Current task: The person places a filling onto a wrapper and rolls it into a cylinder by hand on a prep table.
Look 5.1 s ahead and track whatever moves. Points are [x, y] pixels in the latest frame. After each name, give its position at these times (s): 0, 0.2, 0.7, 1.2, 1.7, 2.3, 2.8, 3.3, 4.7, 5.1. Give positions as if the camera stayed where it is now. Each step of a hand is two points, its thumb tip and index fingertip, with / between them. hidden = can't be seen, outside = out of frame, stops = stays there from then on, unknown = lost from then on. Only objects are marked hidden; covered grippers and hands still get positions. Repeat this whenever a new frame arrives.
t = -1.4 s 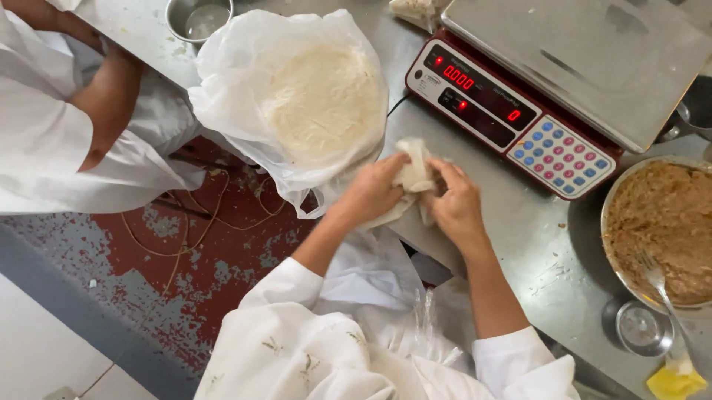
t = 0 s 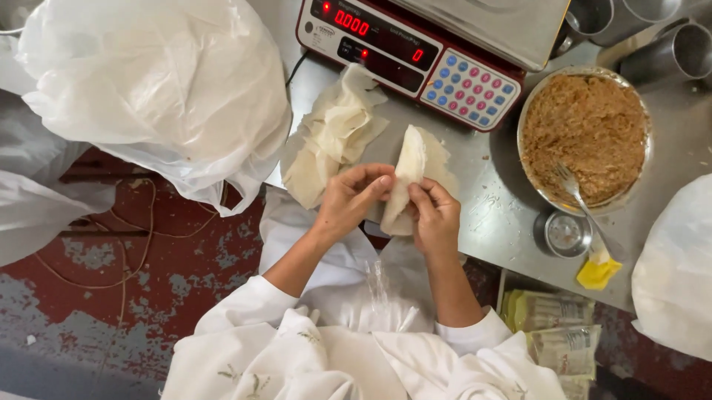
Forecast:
stack of thin round wrappers: [416, 178] [419, 174] [424, 188] [433, 181] [520, 219] [429, 184] [429, 182] [483, 204] [435, 211] [446, 216]
thin round wrapper: hidden hidden hidden hidden [383, 164] [330, 143] stops
thin round wrapper: hidden hidden hidden hidden hidden hidden hidden [416, 196] [411, 155] [411, 155]
left hand: [391, 179]/[393, 169] [401, 189]/[388, 168] [390, 180]/[389, 179] [382, 167]/[385, 166] [352, 131]/[354, 143] [415, 210]/[408, 180] [417, 210]/[412, 203] [400, 162]/[390, 160] [418, 204]/[422, 191] [426, 199]/[435, 188]
right hand: [413, 186]/[408, 183] [401, 191]/[392, 191] [433, 192]/[434, 201] [456, 185]/[457, 179] [589, 227]/[578, 200] [428, 193]/[421, 190] [420, 195]/[428, 185] [519, 201]/[517, 199] [433, 210]/[436, 189] [419, 217]/[440, 194]

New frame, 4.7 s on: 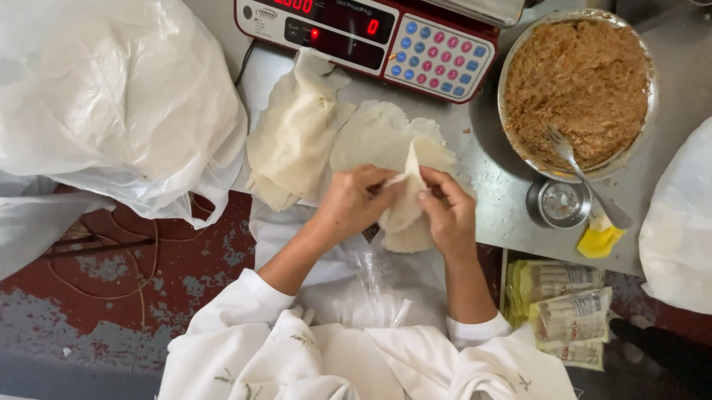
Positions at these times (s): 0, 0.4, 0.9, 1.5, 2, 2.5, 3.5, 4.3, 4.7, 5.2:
stack of thin round wrappers: [416, 194] [428, 200] [433, 200] [602, 243] [414, 173] [403, 179] [411, 175] [411, 184] stops
thin round wrapper: hidden hidden hidden [412, 173] [381, 128] stops
left hand: [397, 190]/[400, 175] [404, 184]/[413, 171] [417, 170]/[421, 160] [389, 141]/[382, 116] [387, 185]/[383, 162] [394, 195]/[391, 187] [390, 175]/[390, 165] [386, 164]/[384, 155] [385, 181]/[392, 160] [400, 174]/[409, 163]
right hand: [414, 194]/[415, 171] [400, 203]/[418, 177] [454, 182]/[439, 183] [645, 224]/[638, 202] [398, 186]/[403, 168] [395, 189]/[400, 179] [432, 172]/[428, 164] [439, 177]/[435, 168] [431, 192]/[417, 172] [406, 182]/[421, 162]

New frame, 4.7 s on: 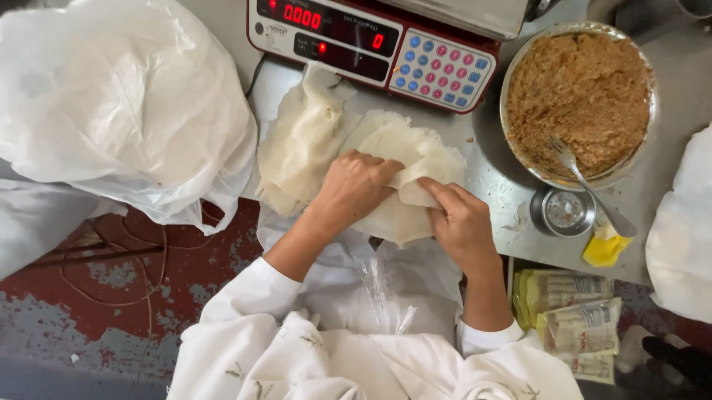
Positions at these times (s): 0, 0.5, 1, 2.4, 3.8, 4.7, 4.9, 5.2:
stack of thin round wrappers: [414, 187] [413, 190] [416, 193] [402, 162] [402, 162] [390, 158] [396, 159] [378, 159]
thin round wrapper: hidden hidden hidden [248, 95] [229, 104] stops
left hand: [389, 189]/[396, 169] [404, 182]/[412, 172] [385, 176]/[390, 159] [242, 100]/[197, 47] [354, 241]/[359, 232] [346, 170]/[355, 168] [339, 172]/[333, 148] [361, 205]/[342, 175]
right hand: [434, 200]/[420, 180] [409, 190]/[424, 171] [440, 195]/[427, 166] [373, 208]/[387, 178] [370, 201]/[386, 181] [403, 163]/[395, 166] [388, 182]/[384, 172] [360, 185]/[352, 176]

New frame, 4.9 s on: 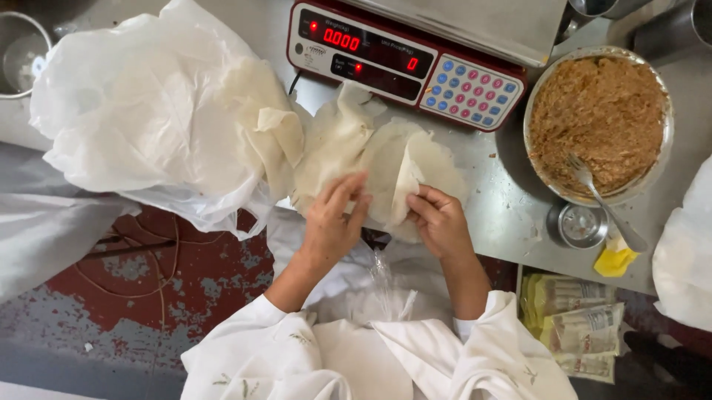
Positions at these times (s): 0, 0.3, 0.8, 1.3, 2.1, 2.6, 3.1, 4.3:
stack of thin round wrappers: [417, 178] [404, 181] [403, 192] [396, 209] [405, 211] [403, 220] [443, 227] [405, 207]
thin round wrapper: hidden hidden hidden hidden hidden hidden [356, 205] [263, 161]
left hand: [368, 194]/[364, 173] [385, 224]/[368, 195] [365, 208]/[364, 200] [387, 207]/[386, 196] [386, 191]/[384, 188] [374, 182]/[383, 184] [323, 150]/[329, 153] [376, 220]/[376, 209]
right hand: [409, 200]/[405, 190] [385, 205]/[378, 196] [390, 208]/[391, 206] [403, 218]/[406, 204] [418, 202]/[419, 193] [433, 198]/[421, 202] [502, 216]/[495, 219] [401, 223]/[401, 207]

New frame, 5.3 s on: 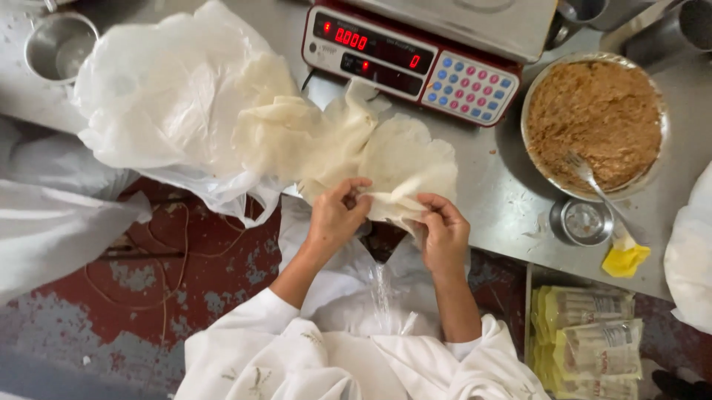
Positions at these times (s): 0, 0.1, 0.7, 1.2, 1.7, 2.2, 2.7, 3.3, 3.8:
stack of thin round wrappers: [398, 204] [404, 206] [400, 210] [411, 213] [416, 216] [414, 219] [408, 219] [415, 216] [422, 213]
left hand: [365, 199]/[366, 185] [371, 207]/[377, 194] [393, 199]/[391, 187] [414, 199]/[414, 202] [408, 198]/[406, 199] [399, 193]/[404, 196] [409, 208]/[413, 193] [401, 202]/[397, 189] [397, 193]/[397, 185]
right hand: [420, 210]/[419, 198] [421, 212]/[418, 201] [411, 208]/[404, 205] [407, 216]/[416, 205] [424, 202]/[420, 214] [431, 200]/[428, 195] [404, 219]/[412, 201] [435, 196]/[441, 210] [440, 202]/[449, 202]

